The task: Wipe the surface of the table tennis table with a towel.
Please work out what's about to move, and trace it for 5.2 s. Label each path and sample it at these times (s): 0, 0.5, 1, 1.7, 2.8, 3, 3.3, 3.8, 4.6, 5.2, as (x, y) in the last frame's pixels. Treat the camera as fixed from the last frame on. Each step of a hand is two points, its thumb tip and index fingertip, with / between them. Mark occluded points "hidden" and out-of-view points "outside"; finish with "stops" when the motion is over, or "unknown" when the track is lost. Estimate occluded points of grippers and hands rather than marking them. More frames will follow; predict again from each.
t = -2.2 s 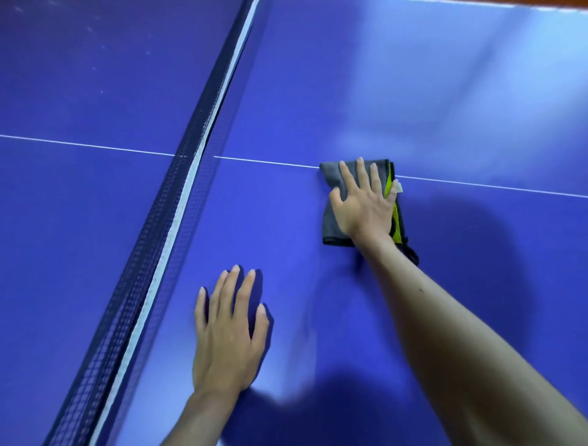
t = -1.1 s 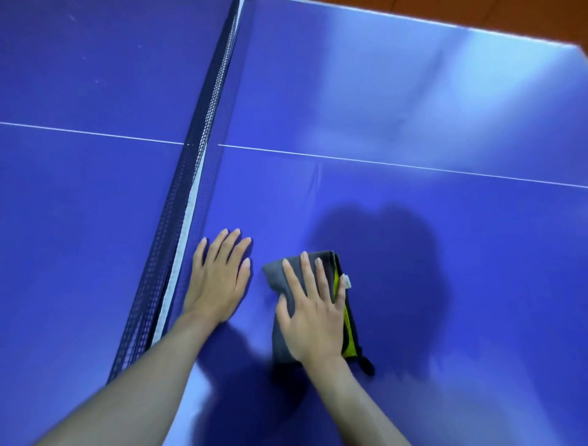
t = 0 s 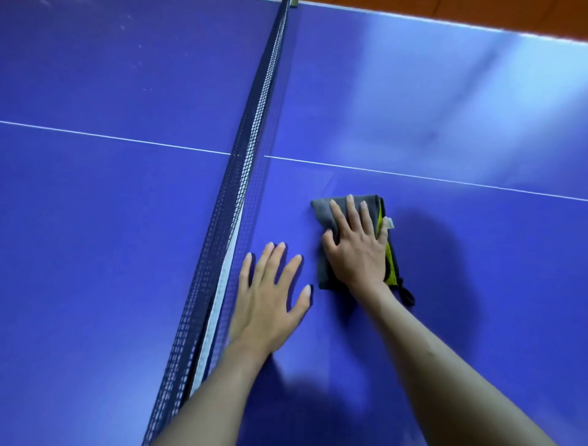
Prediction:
gray and yellow folded towel: (355, 244) (327, 366) (331, 247) (320, 226) (285, 199) (288, 180) (271, 221) (272, 184) (247, 350) outside
left hand: (304, 286)/(294, 256) (234, 248)/(229, 210) (222, 261)/(216, 232) (216, 262)/(216, 235) (214, 262)/(215, 238) (218, 263)/(217, 239) (215, 263)/(216, 239) (212, 260)/(214, 237) (190, 319)/(194, 275) outside/(158, 411)
right hand: (331, 232)/(336, 201) (296, 355)/(304, 308) (309, 238)/(314, 205) (296, 217)/(303, 187) (265, 188)/(273, 161) (265, 170)/(271, 146) (250, 213)/(257, 184) (248, 175)/(255, 150) (216, 340)/(224, 302) outside

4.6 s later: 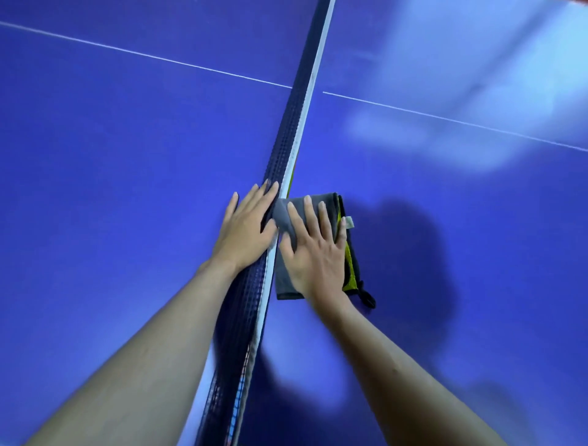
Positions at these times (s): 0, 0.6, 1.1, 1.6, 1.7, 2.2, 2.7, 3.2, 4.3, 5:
gray and yellow folded towel: (314, 246) (305, 423) (322, 384) (348, 253) (347, 265) outside (381, 439) (400, 286) outside (446, 280)
left hand: (266, 219)/(272, 182) (239, 311)/(254, 275) (240, 313)/(254, 283) (242, 312)/(254, 283) (241, 312)/(255, 283) (235, 316)/(255, 281) (298, 333)/(294, 290) (284, 324)/(283, 287) (362, 426)/(363, 394) (378, 358)/(384, 330)
right hand: (289, 236)/(295, 207) (275, 409)/(280, 364) (294, 367)/(304, 326) (323, 240)/(332, 211) (323, 251)/(334, 222) outside/(345, 412) (351, 408)/(372, 370) (377, 268)/(390, 238) outside/(408, 425) (423, 266)/(431, 234)

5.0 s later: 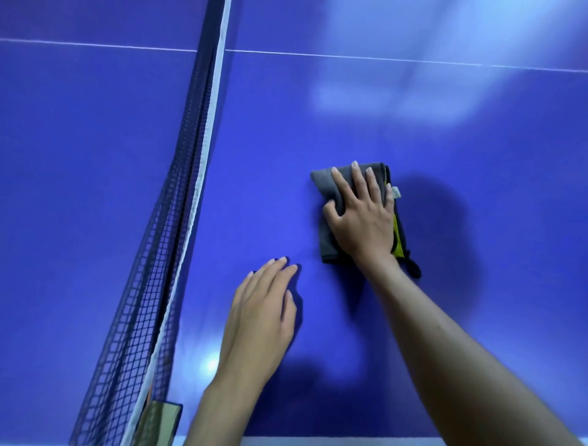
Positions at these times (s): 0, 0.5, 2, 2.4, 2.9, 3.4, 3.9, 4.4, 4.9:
gray and yellow folded towel: (358, 213) (387, 337) (431, 281) (483, 425) (472, 259) (467, 217) (546, 410) (527, 278) (510, 197)
left hand: (284, 295)/(292, 269) (316, 357)/(318, 325) (367, 314)/(374, 292) (417, 376)/(422, 350) (414, 307)/(415, 288) (427, 292)/(431, 275) (486, 394)/(488, 369) (486, 332)/(479, 309) (479, 278)/(482, 258)
right hand: (334, 204)/(339, 171) (360, 325)/(366, 284) (408, 267)/(418, 235) (448, 411)/(457, 365) (447, 244)/(456, 212) (449, 206)/(454, 176) (514, 389)/(524, 346) (499, 261)/(509, 228) (492, 185)/(497, 158)

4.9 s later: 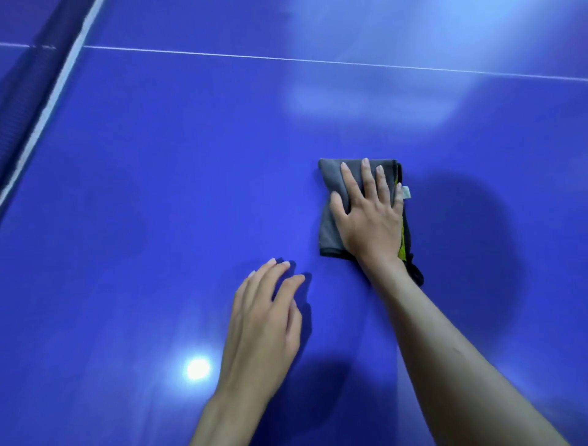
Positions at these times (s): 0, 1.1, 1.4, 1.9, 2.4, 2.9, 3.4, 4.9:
gray and yellow folded towel: (361, 210) outside outside outside (39, 445) outside (183, 367) (113, 277)
left hand: (286, 304)/(298, 280) outside/(260, 408) outside/(264, 405) (99, 405)/(112, 373) outside outside (39, 322)/(50, 295) outside
right hand: (338, 196)/(350, 166) outside/(459, 406) outside/(456, 405) (228, 444)/(257, 396) (6, 421)/(49, 367) outside (154, 353)/(161, 306) (90, 260)/(115, 223)

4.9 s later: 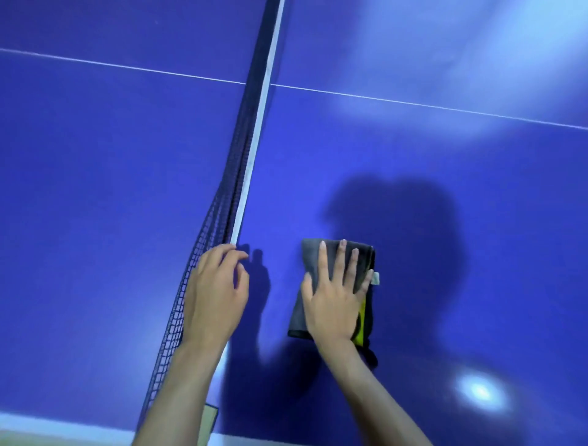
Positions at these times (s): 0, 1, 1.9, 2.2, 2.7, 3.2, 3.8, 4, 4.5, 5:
gray and yellow folded towel: (334, 292) (414, 272) (559, 280) (465, 251) (299, 228) (291, 215) (472, 213) (523, 224) (546, 219) (408, 187)
left hand: (236, 270)/(241, 260) (342, 255)/(347, 247) (431, 248)/(437, 239) (356, 231)/(362, 222) (218, 216)/(224, 211) (254, 197)/(261, 193) (404, 201)/(411, 194) (437, 204)/(444, 199) (429, 201)/(438, 196) (320, 192)/(325, 185)
right hand: (312, 276)/(328, 247) (393, 262)/(402, 234) (538, 262)/(555, 239) (446, 235)/(462, 212) (277, 216)/(288, 189) (270, 208)/(274, 180) (453, 203)/(461, 177) (506, 211)/(515, 186) (528, 202)/(540, 181) (388, 171)/(399, 149)

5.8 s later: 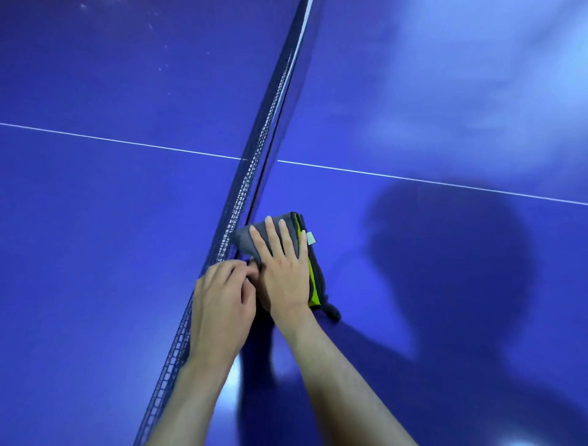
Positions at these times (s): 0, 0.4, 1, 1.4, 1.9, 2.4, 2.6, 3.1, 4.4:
gray and yellow folded towel: (280, 264) (403, 258) outside outside (476, 223) (324, 192) (297, 196) (279, 271) outside
left hand: (239, 285)/(251, 278) (340, 285)/(349, 277) (485, 298)/(499, 291) (478, 281)/(492, 273) (368, 259)/(378, 244) (245, 261)/(247, 233) (227, 285)/(227, 247) (211, 328)/(203, 289) outside
right hand: (255, 259)/(259, 228) (385, 246)/(389, 216) (579, 264)/outside outside (456, 206)/(468, 180) (302, 180)/(306, 159) (271, 189)/(275, 167) (253, 271)/(248, 242) outside

